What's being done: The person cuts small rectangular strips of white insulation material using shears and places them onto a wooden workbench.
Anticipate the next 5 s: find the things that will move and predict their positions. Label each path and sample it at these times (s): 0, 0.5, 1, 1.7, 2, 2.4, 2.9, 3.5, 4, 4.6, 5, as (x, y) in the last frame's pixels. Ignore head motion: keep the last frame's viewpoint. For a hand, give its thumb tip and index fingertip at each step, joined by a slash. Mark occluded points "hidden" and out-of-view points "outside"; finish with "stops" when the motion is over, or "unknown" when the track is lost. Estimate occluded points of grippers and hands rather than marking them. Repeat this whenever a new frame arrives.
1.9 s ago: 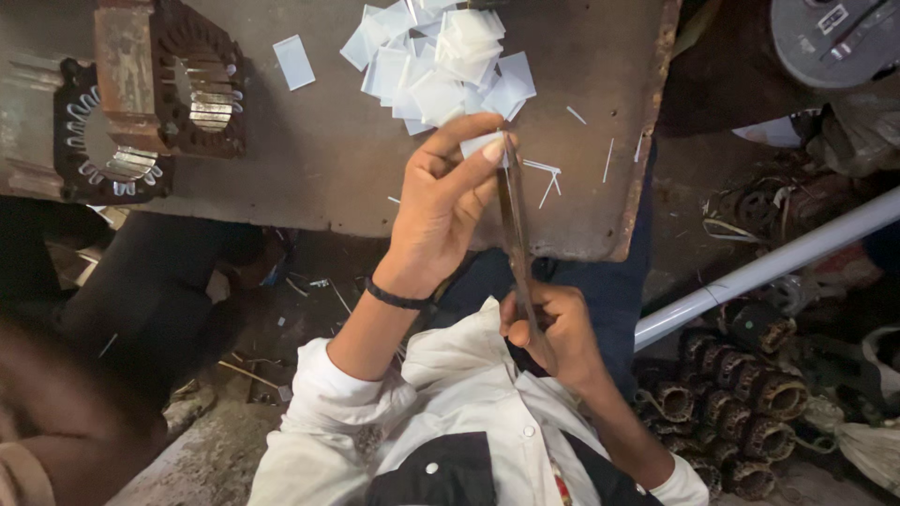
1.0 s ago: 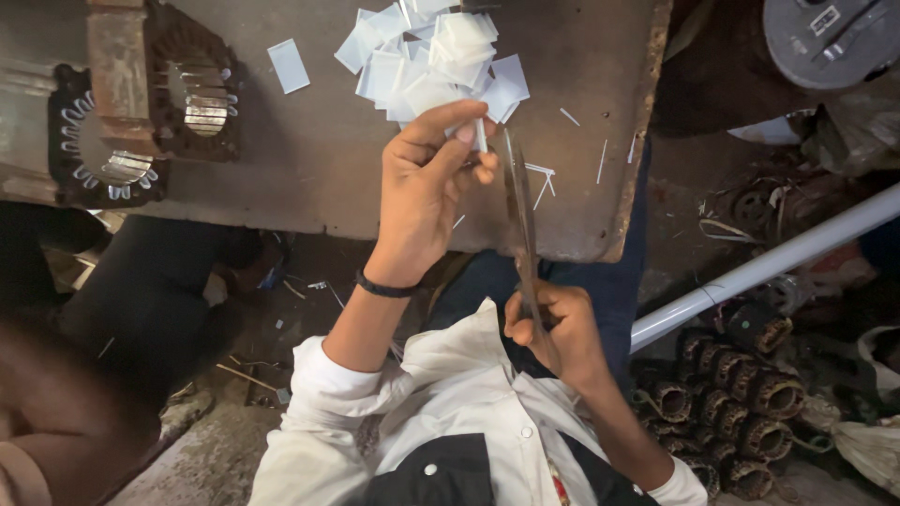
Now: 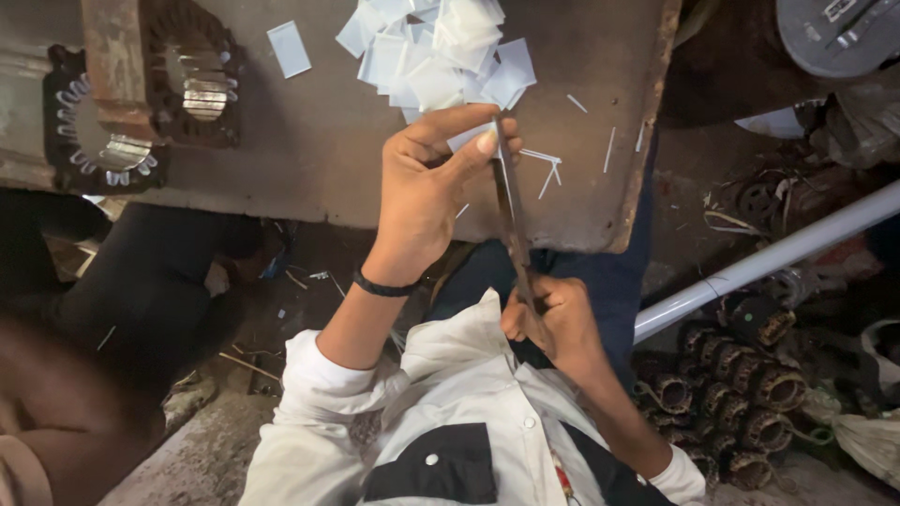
large metal shears: (517, 247) (561, 235) (560, 235) (509, 249) (511, 250) (512, 248) (521, 242) (506, 249) (510, 246) (557, 236) (572, 233)
white insulation piece: (472, 139) (260, 57) stops
white insulation piece: hidden (467, 133) (448, 244) (451, 117) (467, 132) (473, 143) (467, 124) (458, 119) (461, 144) (281, 39) (281, 39)
white insulation piece: (517, 63) (517, 63) (517, 63) (517, 63) (517, 63) (517, 63) (517, 63) (517, 63) (517, 63) (517, 63) (546, 108)
left hand: (489, 140)/(492, 110) (376, 117)/(376, 61) (428, 253)/(432, 236) (452, 121)/(456, 86) (476, 134)/(480, 100) (473, 142)/(479, 108) (463, 121)/(471, 103) (465, 121)/(465, 87) (482, 142)/(482, 113) (397, 84)/(386, 38) (554, 169)/(544, 132)
right hand: (494, 308)/(508, 318) (532, 294)/(538, 311) (529, 295)/(534, 306) (507, 334)/(504, 320) (508, 333)/(505, 318) (492, 310)/(509, 315) (508, 324)/(517, 310) (500, 329)/(507, 317) (487, 313)/(508, 319) (528, 295)/(531, 308) (537, 300)/(539, 305)

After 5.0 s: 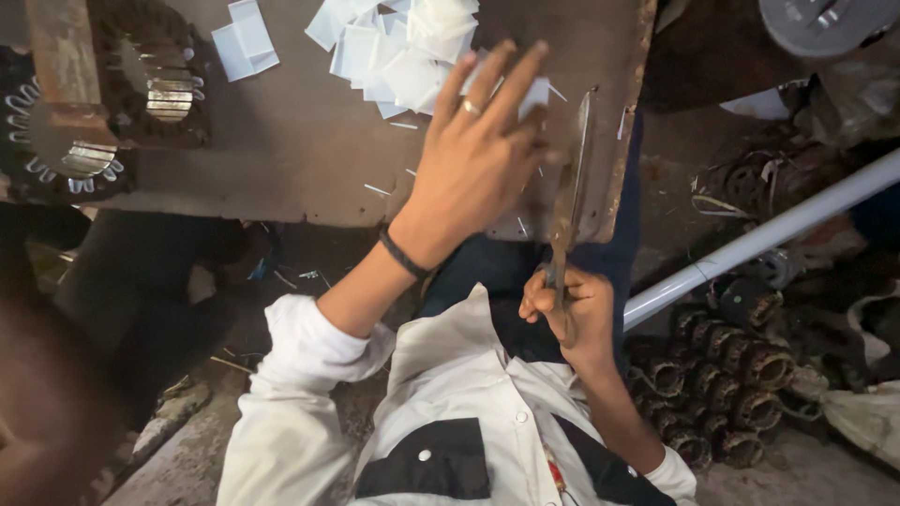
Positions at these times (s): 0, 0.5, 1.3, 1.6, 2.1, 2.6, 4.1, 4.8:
large metal shears: (564, 225) (562, 221) (495, 244) (501, 242) (501, 237) (523, 230) (530, 239) (559, 233)
white insulation piece: (533, 97) (471, 229) (435, 115) (449, 122) (456, 135) (460, 118) hidden (283, 38)
left hand: (544, 160)/(532, 122) (451, 234)/(465, 226) (442, 112)/(443, 68) (459, 119)/(462, 79) (462, 133)/(462, 97) (452, 107)/(460, 91) (361, 118)/(369, 69) (429, 100)/(421, 62)
right hand: (530, 294)/(533, 299) (532, 303)/(528, 293) (494, 325)/(496, 310) (500, 328)/(494, 310) (484, 300)/(498, 310) (493, 299)/(510, 306) (496, 303)/(514, 313) (526, 285)/(532, 302)

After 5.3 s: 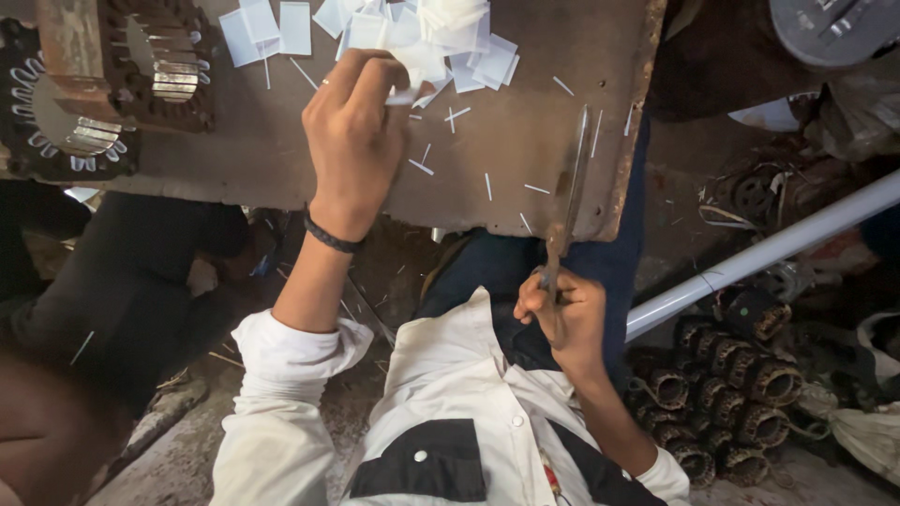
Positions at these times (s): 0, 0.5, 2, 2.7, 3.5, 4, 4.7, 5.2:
large metal shears: (558, 235) (552, 234) (503, 242) (525, 235) (505, 243) (497, 244) (509, 239) (547, 229)
white insulation piece: (408, 96) (397, 37) (455, 114) (444, 106) (431, 96) (440, 108) (455, 131) (371, 85)
left hand: (410, 89)/(400, 78) (414, 51)/(400, 30) (467, 115)/(472, 72) (399, 63)/(376, 53) (431, 101)/(435, 58) (445, 109)/(451, 67) (465, 127)/(469, 99) (385, 123)/(366, 77)
right hand: (520, 285)/(524, 300) (520, 289)/(522, 300) (503, 330)/(496, 313) (491, 296)/(509, 306) (497, 329)/(498, 313) (498, 328)/(494, 312) (492, 305)/(498, 318) (516, 286)/(522, 299)

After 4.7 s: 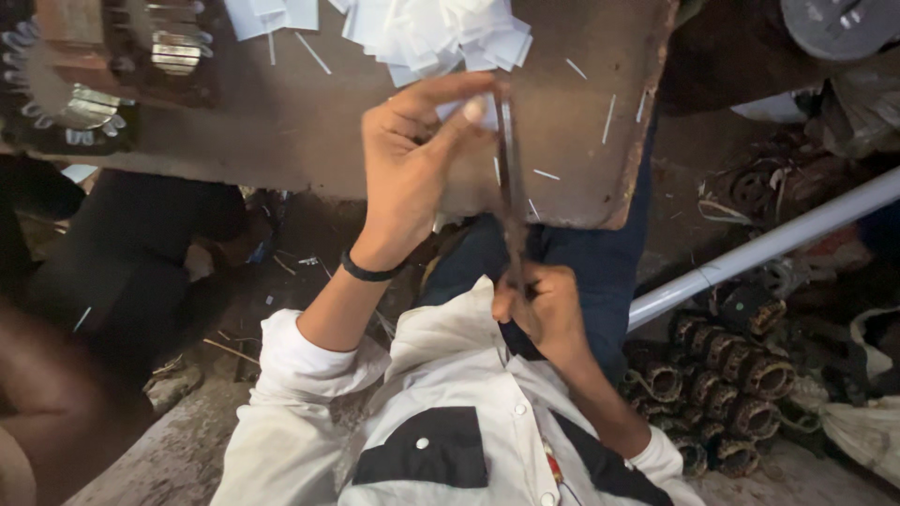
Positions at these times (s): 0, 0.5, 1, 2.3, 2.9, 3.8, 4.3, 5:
large metal shears: (515, 228) (553, 218) (558, 220) (501, 235) (509, 230) (505, 233) (508, 230) (547, 221)
white insulation piece: (468, 112) (383, 62) (293, 9) (293, 9) (293, 9) (293, 9) (293, 9) hidden
white insulation piece: hidden (415, 109) (450, 213) (457, 96) (474, 110) (449, 93) (476, 116) hidden
left hand: (478, 109)/(483, 81) (394, 104)/(376, 54) (421, 228)/(442, 204) (467, 94)/(472, 50) (477, 105)/(483, 71) (459, 96)/(464, 64) (485, 120)/(490, 81) (312, 24)/outside
right hand: (496, 294)/(502, 307) (521, 275)/(525, 289) (522, 271)/(529, 288) (498, 320)/(497, 306) (490, 296)/(502, 304) (501, 319)/(500, 302) (502, 314)/(502, 298) (519, 276)/(525, 295)

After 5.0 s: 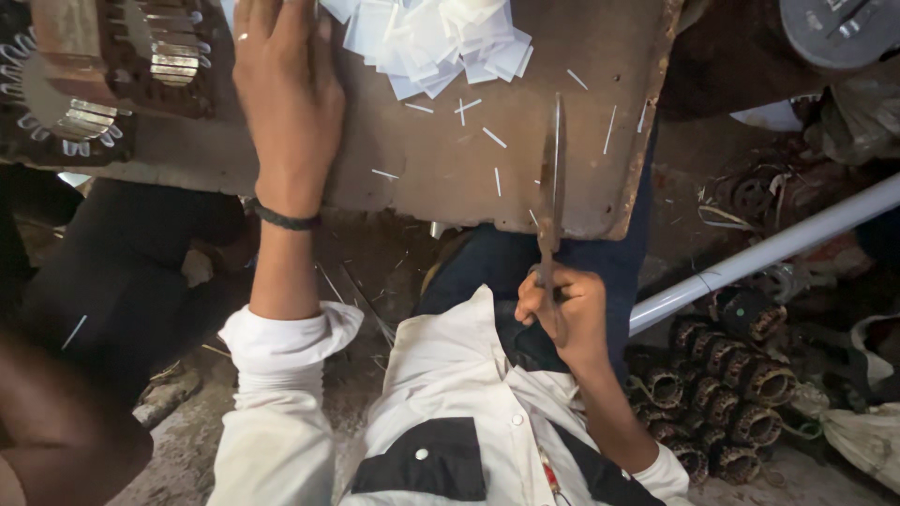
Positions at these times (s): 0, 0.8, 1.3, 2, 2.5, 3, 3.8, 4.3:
large metal shears: (548, 228) (549, 230) (529, 228) (523, 230) (525, 234) (523, 236) (509, 240) (547, 236)
white insulation piece: hidden hidden (481, 99) (495, 118) (487, 133) (472, 110) (478, 130) hidden
left hand: (315, 35)/outside outside (475, 99)/(486, 73) (501, 120)/(504, 86) (477, 102)/(461, 93) (468, 112)/(482, 84) (493, 129)/(497, 101) (304, 30)/outside
right hand: (521, 283)/(526, 302) (516, 285)/(522, 299) (516, 319)/(514, 302) (518, 323)/(512, 305) (497, 308)/(513, 311) (509, 325)/(511, 309) (487, 306)/(499, 314) (514, 292)/(523, 305)

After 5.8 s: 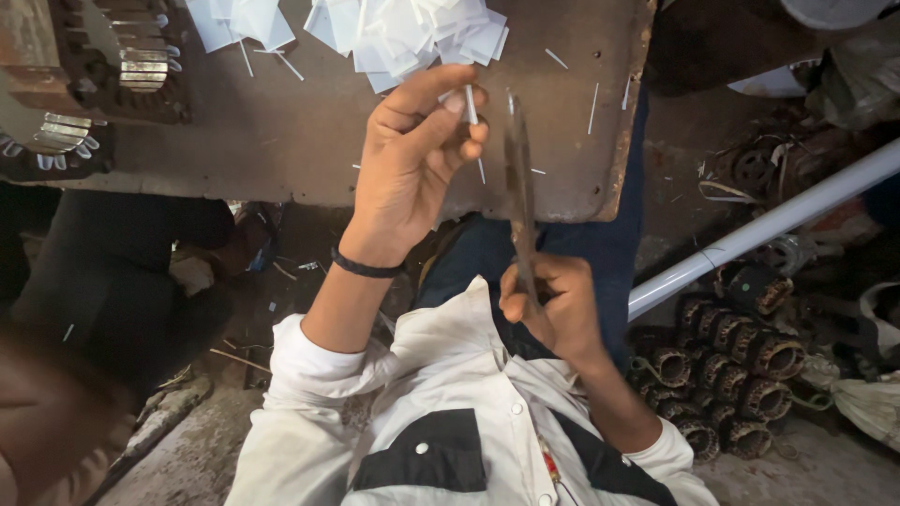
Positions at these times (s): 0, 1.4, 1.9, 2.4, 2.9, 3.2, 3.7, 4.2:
large metal shears: (523, 228) (522, 229) (523, 230) (504, 234) (507, 233) (512, 228) (538, 227) (540, 222)
white insulation piece: (460, 104) (447, 100) (450, 103) (445, 98) (457, 103) (472, 119) (362, 69) (255, 18)
left hand: (454, 103)/(466, 69) (437, 87)/(445, 63) (462, 105)/(468, 74) (450, 97)/(455, 57) (466, 106)/(468, 68) (480, 122)/(485, 87) (286, 45)/outside (373, 64)/(353, 10)
right hand: (508, 316)/(511, 297) (489, 299)/(513, 299) (507, 315)/(511, 300) (500, 320)/(502, 305) (501, 325)/(502, 305) (496, 309)/(507, 300) (509, 281)/(520, 297) (511, 279)/(517, 293)

